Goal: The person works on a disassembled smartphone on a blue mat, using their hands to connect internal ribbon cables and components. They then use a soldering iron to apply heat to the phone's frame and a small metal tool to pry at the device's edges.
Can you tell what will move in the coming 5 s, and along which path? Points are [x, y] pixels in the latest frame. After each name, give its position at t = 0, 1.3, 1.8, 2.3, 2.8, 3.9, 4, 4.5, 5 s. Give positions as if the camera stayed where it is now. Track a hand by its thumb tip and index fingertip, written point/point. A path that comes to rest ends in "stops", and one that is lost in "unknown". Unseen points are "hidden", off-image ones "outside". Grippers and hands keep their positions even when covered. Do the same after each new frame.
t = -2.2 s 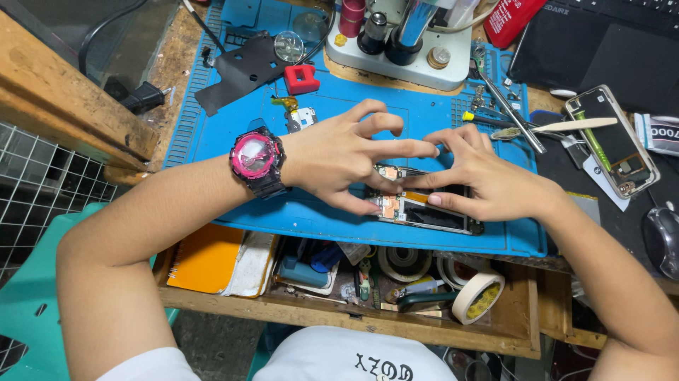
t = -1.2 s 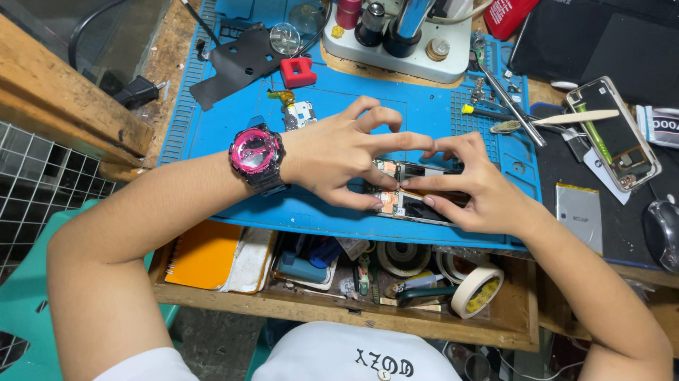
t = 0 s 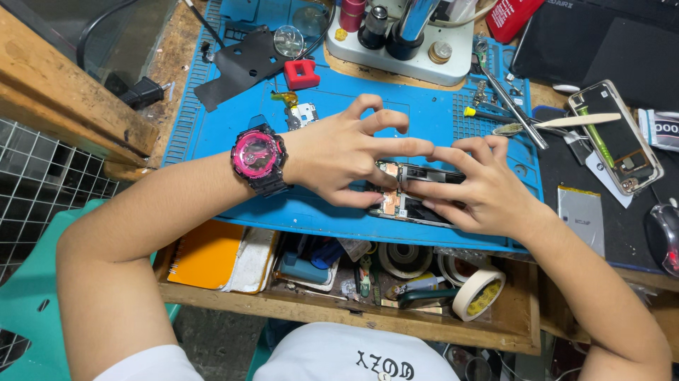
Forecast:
opened phone chassis with circuit board: [420, 197] [420, 197] [420, 197] [420, 197] [433, 188] [415, 105] [402, 109] [370, 91] [370, 91]
phone back cover with gold rim: [616, 137] [616, 137] [616, 137] [616, 137] [616, 137] [616, 137] [616, 137] [616, 145] [591, 97]
cream toothbrush: [559, 123] [559, 123] [559, 123] [559, 123] [559, 123] [573, 126] [583, 128] [632, 129] outside
left hand: [375, 200]/[395, 186] [375, 200]/[396, 189] [378, 198]/[395, 190] [389, 228]/[406, 193] [379, 210]/[407, 164] [402, 122]/[442, 76] [493, 110]/[515, 82] [596, 86]/[601, 80] [586, 44]/[572, 27]
right hand: [430, 206]/[410, 189] [414, 190]/[416, 171] [413, 189]/[412, 177] [419, 185]/[419, 177] [628, 120]/[631, 93] [613, 140]/[631, 138] [625, 142]/[644, 137] [668, 150]/outside outside

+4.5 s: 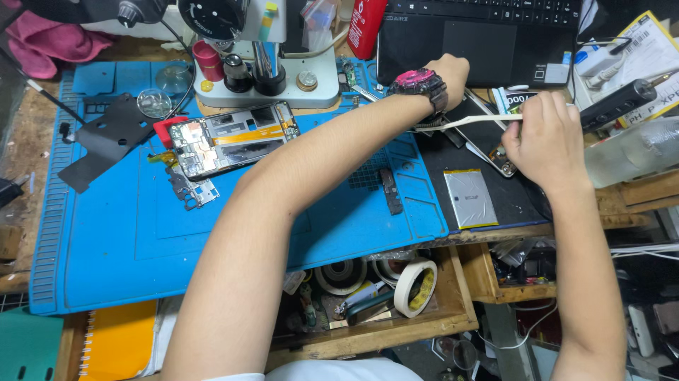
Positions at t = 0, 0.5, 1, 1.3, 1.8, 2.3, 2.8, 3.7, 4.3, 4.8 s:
phone back cover with gold rim: [484, 129] [442, 98] [308, 184] [281, 206] [294, 233] [305, 202] [316, 166] [286, 164] [281, 173] [279, 169]
cream toothbrush: [475, 120] [507, 83] [408, 111] [401, 115] [376, 115] [371, 108] [380, 120] stops
black rotary tool with thin metal rod: [619, 105] [619, 105] [619, 105] [619, 105] [619, 105] [619, 105] [619, 105] [619, 105] [619, 105] [520, 145]
left hand: [453, 84]/[456, 78] [425, 55]/[410, 42] [277, 131]/[276, 138] [250, 193]/[266, 146] [260, 219]/[265, 197] [266, 204]/[278, 178] [271, 192]/[278, 166] [294, 182]/[309, 111] [303, 192]/[317, 159] [283, 160]/[323, 153]
right hand: [515, 127]/[529, 120] [528, 104]/[535, 108] [445, 119]/[457, 117] [435, 123]/[445, 109] [388, 123]/[387, 104] [386, 118]/[383, 99] [379, 159]/[370, 145] [480, 98]/[483, 79] [598, 70]/[589, 72] [590, 68]/[570, 67]

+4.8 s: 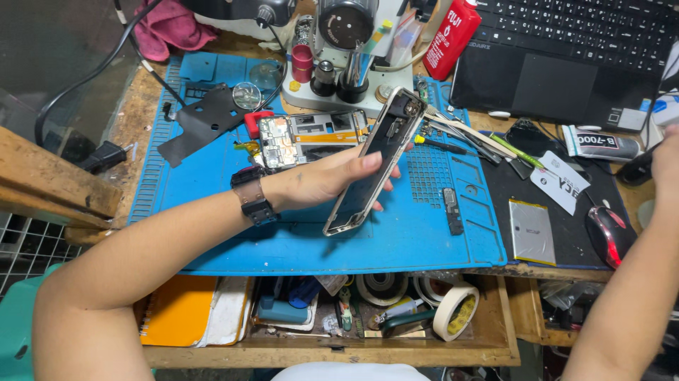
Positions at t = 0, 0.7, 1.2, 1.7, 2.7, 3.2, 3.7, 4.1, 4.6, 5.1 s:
phone back cover with gold rim: [376, 162] [354, 116] [356, 121] [369, 124] [372, 133] [371, 135] [371, 139] stops
black rotary tool with thin metal rod: [640, 168] [449, 177] [432, 211] [419, 209] [412, 214] stops
left hand: [376, 155]/[402, 155] [331, 97]/[385, 113] [343, 127]/[384, 119] [314, 96]/[397, 108] [326, 98]/[403, 126] [327, 99]/[401, 127] [332, 100]/[401, 128] stops
right hand: [676, 106]/[652, 103] [452, 186]/[439, 140] [425, 239]/[397, 198] [416, 234]/[408, 182] [411, 234]/[400, 190] [407, 232]/[399, 195] stops

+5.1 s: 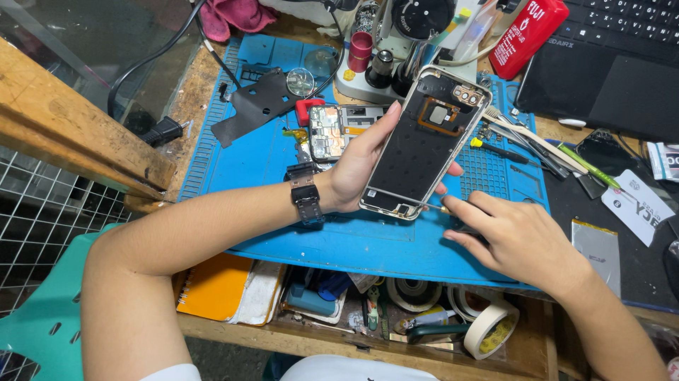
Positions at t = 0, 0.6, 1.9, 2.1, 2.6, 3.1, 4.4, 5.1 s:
phone back cover with gold rim: [425, 143] [425, 142] [424, 142] [425, 143] [423, 141] [402, 134] [432, 228] [390, 159]
black rotary tool with thin metal rod: [465, 222] [464, 223] [461, 226] [464, 224] [464, 225] [531, 209] [542, 194] [516, 202]
left hand: [394, 100]/[459, 132] [393, 100]/[458, 130] [394, 100]/[459, 131] [392, 101]/[457, 134] [396, 103]/[456, 131] [438, 202]/[439, 102] [437, 165]/[471, 177] [413, 119]/[429, 136]
right hand: [451, 238]/[446, 201] [450, 237]/[448, 201] [446, 241]/[447, 211] [447, 239]/[449, 207] [446, 242]/[445, 208] [489, 210]/[501, 171] [499, 193]/[533, 161] [504, 223]/[509, 155]

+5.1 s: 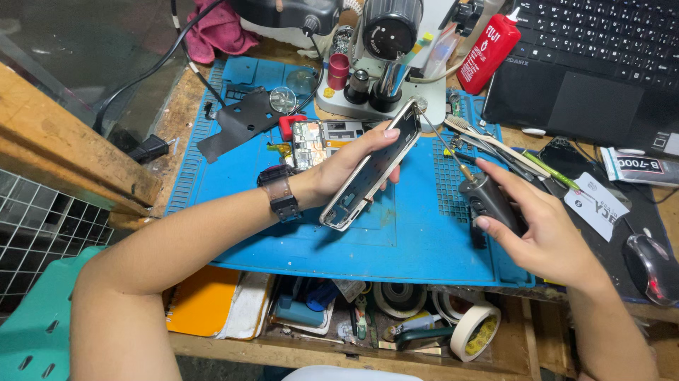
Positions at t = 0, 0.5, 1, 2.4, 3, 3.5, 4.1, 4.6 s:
black rotary tool with thin metal rod: [490, 204] [484, 228] stops
left hand: [392, 130]/[408, 145] [396, 141]/[412, 136] [400, 148]/[417, 141] [399, 148]/[396, 170] [400, 153]/[418, 146] [400, 151]/[413, 153] [398, 149]/[395, 168] [396, 149]/[394, 168]
right hand: [480, 224]/[481, 161] [475, 244]/[471, 190] [477, 247]/[471, 193] [477, 243]/[471, 197] stops

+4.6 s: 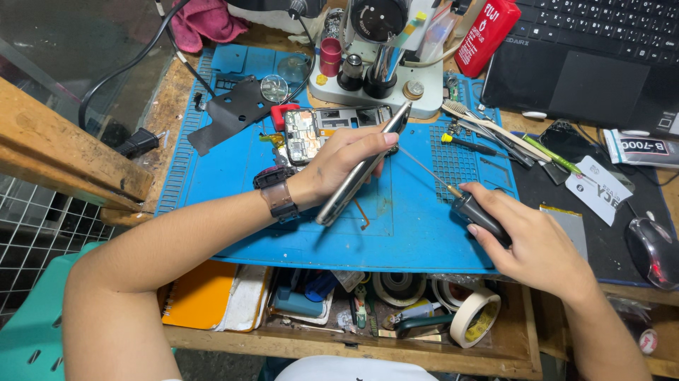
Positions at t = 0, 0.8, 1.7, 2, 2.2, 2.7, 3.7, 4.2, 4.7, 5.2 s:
left hand: [390, 138]/[388, 157] [394, 144]/[410, 135] [395, 146]/[410, 126] [394, 144]/[409, 133] [394, 144]/[409, 133] [394, 144]/[410, 129] [397, 149]/[409, 119] stops

